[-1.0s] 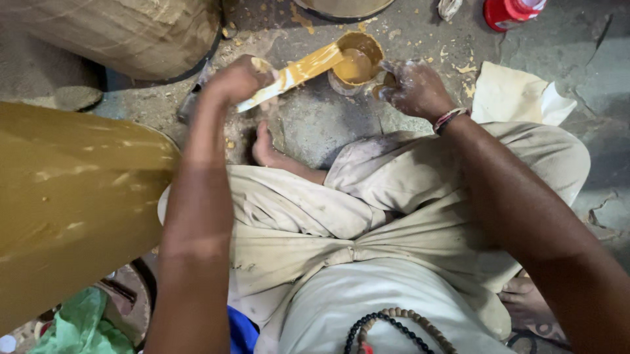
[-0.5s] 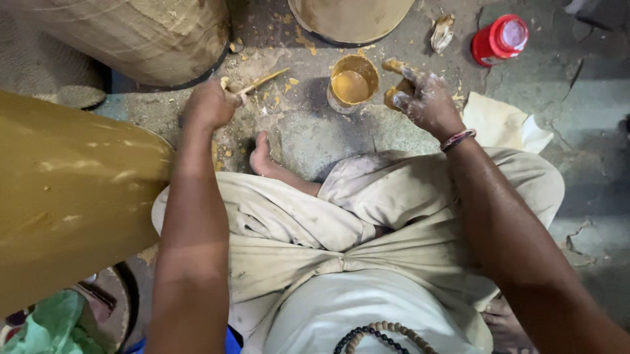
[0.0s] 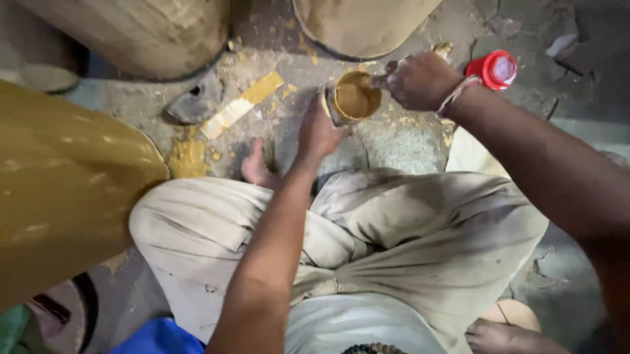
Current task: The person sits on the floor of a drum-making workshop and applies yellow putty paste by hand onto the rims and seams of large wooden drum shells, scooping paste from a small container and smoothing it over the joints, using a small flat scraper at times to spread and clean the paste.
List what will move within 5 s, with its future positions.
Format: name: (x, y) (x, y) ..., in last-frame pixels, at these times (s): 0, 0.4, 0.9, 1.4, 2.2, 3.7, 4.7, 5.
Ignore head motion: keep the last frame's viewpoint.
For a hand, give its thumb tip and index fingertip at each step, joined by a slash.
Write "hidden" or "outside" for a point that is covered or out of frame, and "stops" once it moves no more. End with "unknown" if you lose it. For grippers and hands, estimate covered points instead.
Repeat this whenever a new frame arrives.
small cup of yellow putty: (354, 97) (369, 94) (379, 104) (382, 105) (318, 102) (356, 93) stops
putty-soaked yellow wad: hidden hidden hidden (407, 154) (343, 102) (194, 49) (212, 43) (217, 41)
left hand: (352, 130)/(324, 86) (370, 123)/(346, 77) (375, 126)/(363, 86) (371, 126)/(363, 85) (322, 116)/(297, 85) (225, 156)/(221, 136) (230, 161)/(225, 139) (230, 162)/(226, 139)
right hand: (396, 91)/(390, 82) (404, 93)/(391, 84) (426, 126)/(409, 106) (405, 142)/(393, 126) (356, 84)/(341, 47) (182, 22)/outside (167, 9)/outside (208, 22)/outside

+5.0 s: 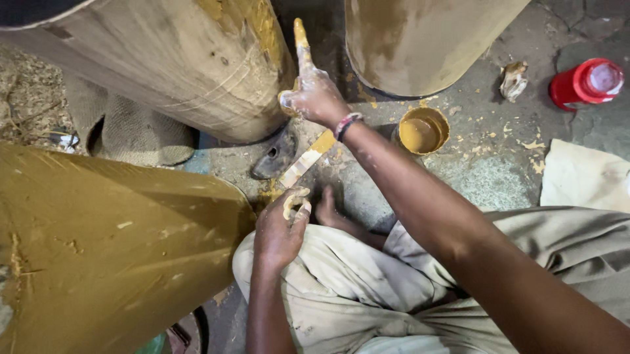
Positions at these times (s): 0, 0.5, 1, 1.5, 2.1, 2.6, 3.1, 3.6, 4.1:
small cup of yellow putty: (421, 133) (421, 133) (421, 133) (421, 133) (426, 131) (425, 128) (442, 136) (449, 141) (455, 147)
putty-soaked yellow wad: (289, 108) (270, 123) (288, 129) (498, 119) hidden hidden hidden hidden (522, 179)
left hand: (305, 210)/(301, 190) (308, 210)/(305, 190) (308, 209)/(304, 189) (390, 179)/(360, 133) (432, 154)/(389, 123) (454, 159)/(392, 126) (440, 166)/(422, 117) (448, 168)/(427, 125) (455, 165)/(431, 127)
right hand: (282, 96)/(299, 65) (264, 107)/(282, 76) (277, 114)/(293, 62) (482, 121)/(473, 94) (466, 139)/(462, 125) (486, 103)/(486, 93) (501, 108)/(509, 102) (521, 127)/(501, 123) (507, 176)/(487, 153)

